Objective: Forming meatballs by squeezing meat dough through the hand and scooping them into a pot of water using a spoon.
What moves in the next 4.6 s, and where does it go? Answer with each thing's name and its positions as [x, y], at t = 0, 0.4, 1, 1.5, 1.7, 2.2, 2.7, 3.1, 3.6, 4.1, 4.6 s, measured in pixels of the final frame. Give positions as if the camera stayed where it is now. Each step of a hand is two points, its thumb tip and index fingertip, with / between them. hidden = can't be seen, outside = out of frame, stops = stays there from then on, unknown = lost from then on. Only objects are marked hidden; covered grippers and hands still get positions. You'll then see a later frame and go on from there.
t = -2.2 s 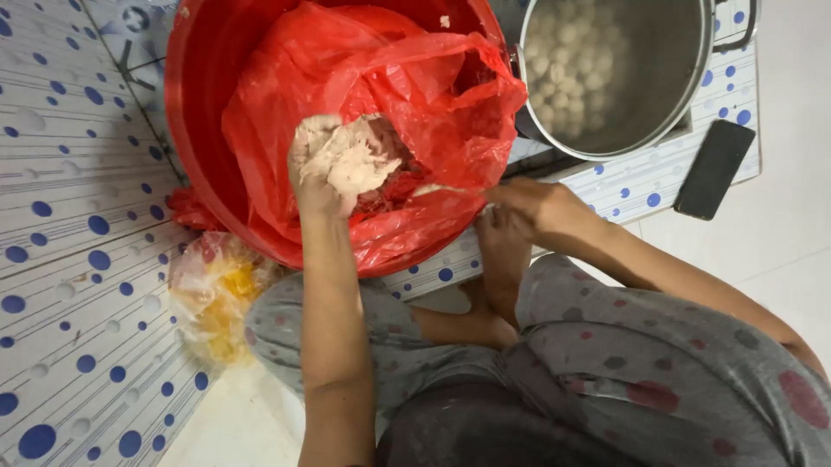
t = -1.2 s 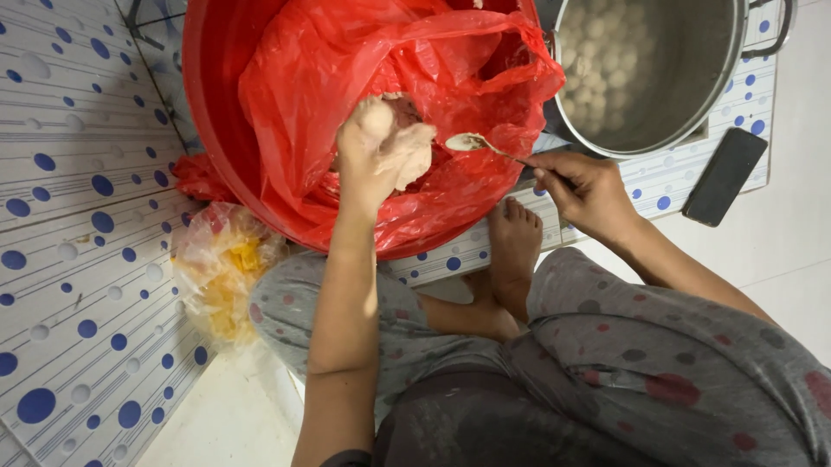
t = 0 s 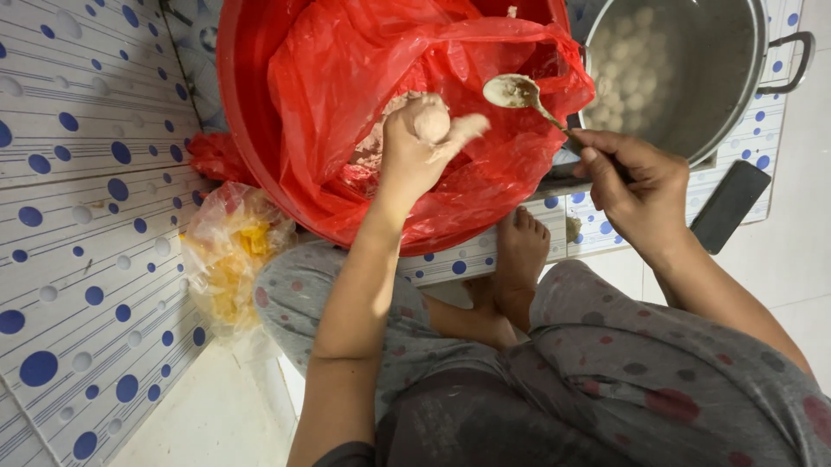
gold metal spoon: [543, 110] [513, 101] [483, 139] [636, 79] [656, 72] [626, 101] [637, 94] [681, 86] [687, 57] [689, 53] [681, 51]
handful of pale meat dough: [422, 130] [436, 121] [419, 118] [405, 116] [398, 117] [418, 146] [417, 138] [429, 143] [433, 143] [437, 135] [437, 131]
pale round meatball: [431, 123] [435, 117] [454, 129] [611, 71] hidden hidden hidden hidden hidden hidden hidden
pale round meatball: hidden hidden hidden hidden hidden hidden hidden hidden [416, 124] [435, 124] [435, 120]
left hand: [483, 125]/[443, 146] [482, 123]/[465, 105] [450, 123]/[442, 119] [425, 154]/[416, 122] [410, 135]/[405, 121] [435, 132]/[436, 128] [433, 114]/[430, 101] [436, 115]/[434, 95] [457, 118]/[447, 108] [469, 127]/[462, 120] [481, 131]/[466, 95]
right hand: [585, 152]/[579, 132] [571, 156]/[556, 133] [537, 166]/[522, 158] [657, 111]/[651, 100] [668, 101]/[664, 91] [653, 120]/[641, 110] [673, 130]/[655, 122] [713, 122]/[700, 99] [718, 98]/[706, 86] [718, 92]/[707, 84] [712, 92]/[701, 81]

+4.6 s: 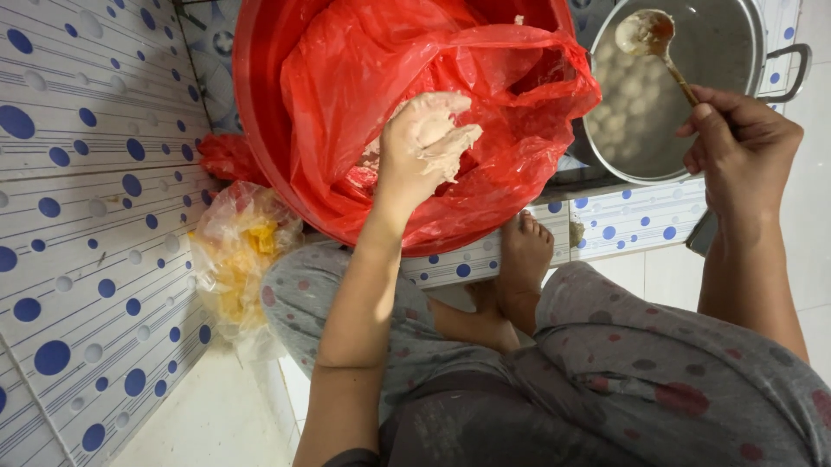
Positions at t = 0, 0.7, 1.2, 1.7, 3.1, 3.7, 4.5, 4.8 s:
gold metal spoon: [670, 65] [517, 105] [482, 139] [647, 96] [681, 70] [680, 66] [671, 66] [610, 76]
handful of pale meat dough: [436, 137] [441, 134] [420, 125] [395, 127] [430, 147] [445, 146] [444, 143] [439, 131]
pale round meatball: [434, 127] [437, 127] [451, 131] [630, 77] hidden hidden hidden hidden
left hand: [479, 139]/[464, 104] [484, 136]/[463, 113] [447, 129]/[442, 134] [401, 140]/[397, 107] [449, 116]/[427, 105] [471, 132]/[465, 118] [474, 140]/[457, 140] [478, 137]/[465, 117]
right hand: [701, 104]/[690, 93] [575, 162]/[561, 134] [518, 164]/[504, 157] [672, 130]/[662, 124] [699, 111]/[692, 99] [700, 109]/[693, 97] [692, 110]/[685, 97] [647, 132]/[639, 116]

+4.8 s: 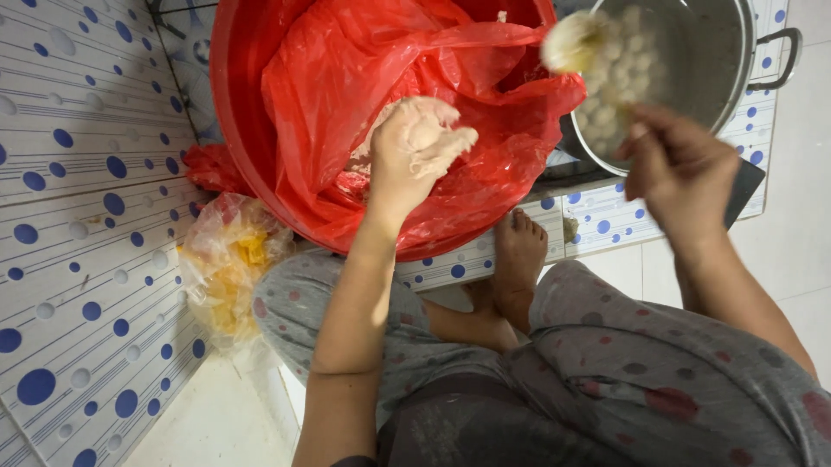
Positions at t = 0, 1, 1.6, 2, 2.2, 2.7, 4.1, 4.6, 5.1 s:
gold metal spoon: [595, 71] [555, 127] [667, 62] [694, 48] [702, 43] [745, 33] [610, 62] [465, 131] [601, 97]
handful of pale meat dough: [423, 135] [408, 125] [387, 125] [411, 142] [417, 137] [425, 138] [430, 149] [431, 150] [415, 134]
pale round meatball: [423, 132] [520, 106] hidden hidden hidden hidden hidden hidden hidden
pale round meatball: hidden hidden hidden hidden hidden hidden [424, 138] [422, 133] [573, 66]
left hand: [464, 139]/[448, 119] [425, 133]/[413, 127] [393, 168]/[382, 156] [414, 119]/[422, 120] [439, 116]/[426, 97] [412, 101]/[429, 135] [454, 135]/[453, 118] [452, 129]/[444, 142] [429, 126]/[424, 129]
right hand: [635, 127]/[627, 111] [606, 161]/[595, 147] [680, 94]/[676, 84] [710, 90]/[706, 78] [718, 90]/[713, 78] [757, 82]/[752, 70] [650, 126]/[646, 106] [524, 181]/[504, 164] [635, 142]/[630, 131]

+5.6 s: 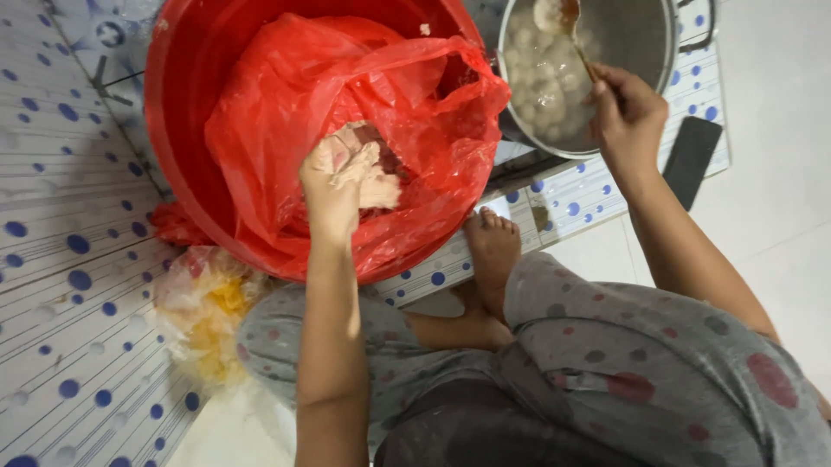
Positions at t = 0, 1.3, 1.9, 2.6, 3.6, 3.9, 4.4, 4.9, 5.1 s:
gold metal spoon: [575, 43] [453, 162] [458, 149] [462, 140] [471, 138] [572, 77] [452, 164] [438, 194] [439, 180]
pale round meatball: hidden hidden hidden hidden [434, 126] [547, 64] hidden hidden hidden
left hand: [373, 151]/[340, 171] [346, 144]/[357, 157] [370, 149]/[372, 171] [406, 167]/[382, 149] [384, 159]/[382, 164] [380, 155]/[369, 176] [342, 136]/[355, 144] [381, 149]/[364, 143] [370, 145]/[371, 151]
right hand: [598, 81]/[591, 69] [501, 184]/[487, 174] [506, 174]/[491, 163] [511, 168]/[499, 155] [528, 164]/[514, 150] [596, 102]/[587, 91] [493, 176]/[481, 170] [478, 206]/[464, 203] [484, 193]/[469, 188]

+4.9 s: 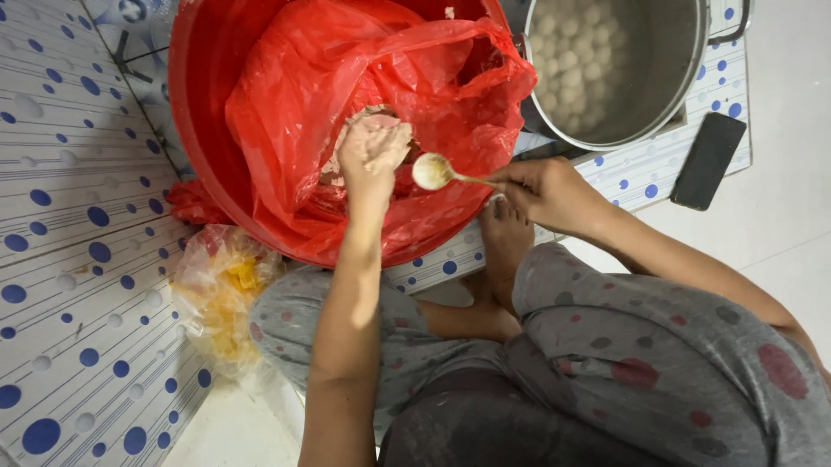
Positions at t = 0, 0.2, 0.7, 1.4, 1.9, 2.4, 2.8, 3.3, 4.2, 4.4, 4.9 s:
gold metal spoon: [460, 176] [461, 162] [481, 132] [487, 124] [485, 108] [422, 139] [507, 119] [619, 33] [476, 155] [479, 148] [487, 138]
handful of pale meat dough: [379, 143] [382, 155] [401, 156] [396, 165] [389, 155] [399, 158] [395, 145] [391, 151] [382, 148] [385, 150] [392, 157]
pale round meatball: hidden [365, 144] [395, 149] [390, 150] [382, 148] [393, 138] [472, 100] hidden hidden hidden hidden
left hand: [402, 130]/[385, 123] [391, 126]/[391, 132] [416, 140]/[406, 137] [418, 144]/[405, 142] [426, 147]/[400, 140] [415, 139]/[410, 144] [408, 139]/[401, 146] [414, 130]/[394, 152] [411, 134]/[388, 134] [414, 136]/[394, 139] [416, 136]/[400, 144]
right hand: [500, 190]/[485, 186] [506, 176]/[491, 171] [531, 156]/[515, 146] [536, 149]/[523, 137] [533, 139]/[522, 126] [485, 174]/[466, 164] [560, 145]/[546, 132] [636, 74]/[628, 59] [522, 170]/[508, 165] [527, 169]/[511, 161] [534, 161]/[520, 151]

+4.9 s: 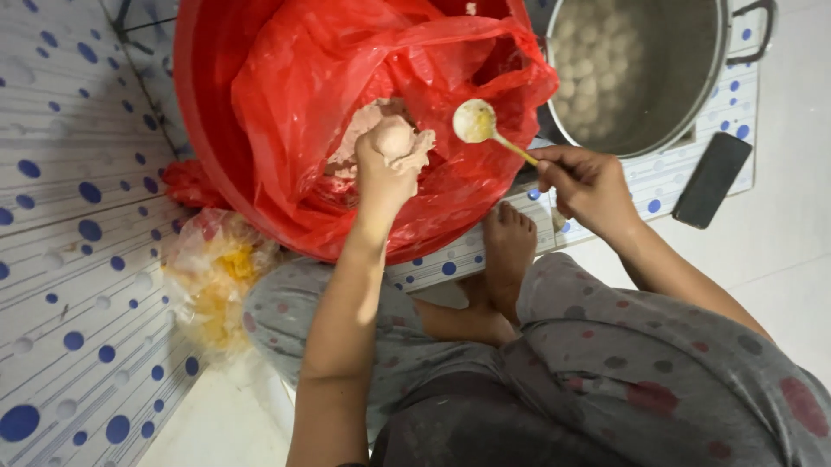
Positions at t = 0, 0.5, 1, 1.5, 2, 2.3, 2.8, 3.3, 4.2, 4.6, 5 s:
gold metal spoon: [500, 139] [505, 132] [506, 119] [449, 131] [565, 105] [616, 79] [464, 184] [484, 181] [493, 142] [497, 137] [502, 122]
handful of pale meat dough: [403, 150] [403, 145] [397, 141] [416, 152] [409, 142] [407, 139] [400, 147] [391, 138] [414, 158] [418, 151] [404, 152]
pale round meatball: [395, 139] [393, 139] [395, 137] [407, 136] [528, 76] [585, 78] hidden hidden hidden hidden hidden
left hand: [429, 131]/[412, 137] [422, 135]/[409, 147] [447, 149]/[413, 146] [443, 142]/[429, 147] [417, 139]/[408, 158] [418, 133]/[398, 151] [401, 116]/[404, 140] [403, 109]/[401, 116] [440, 149]/[428, 156] [451, 148]/[431, 133] [440, 156]/[429, 139]
right hand: [546, 166]/[533, 154] [552, 160]/[539, 148] [554, 153]/[539, 139] [508, 172]/[491, 159] [609, 143]/[600, 148] [637, 109]/[627, 99] [509, 194]/[493, 190] [535, 190]/[518, 188] [536, 171]/[524, 159] [542, 165]/[531, 154] [550, 157]/[539, 142]

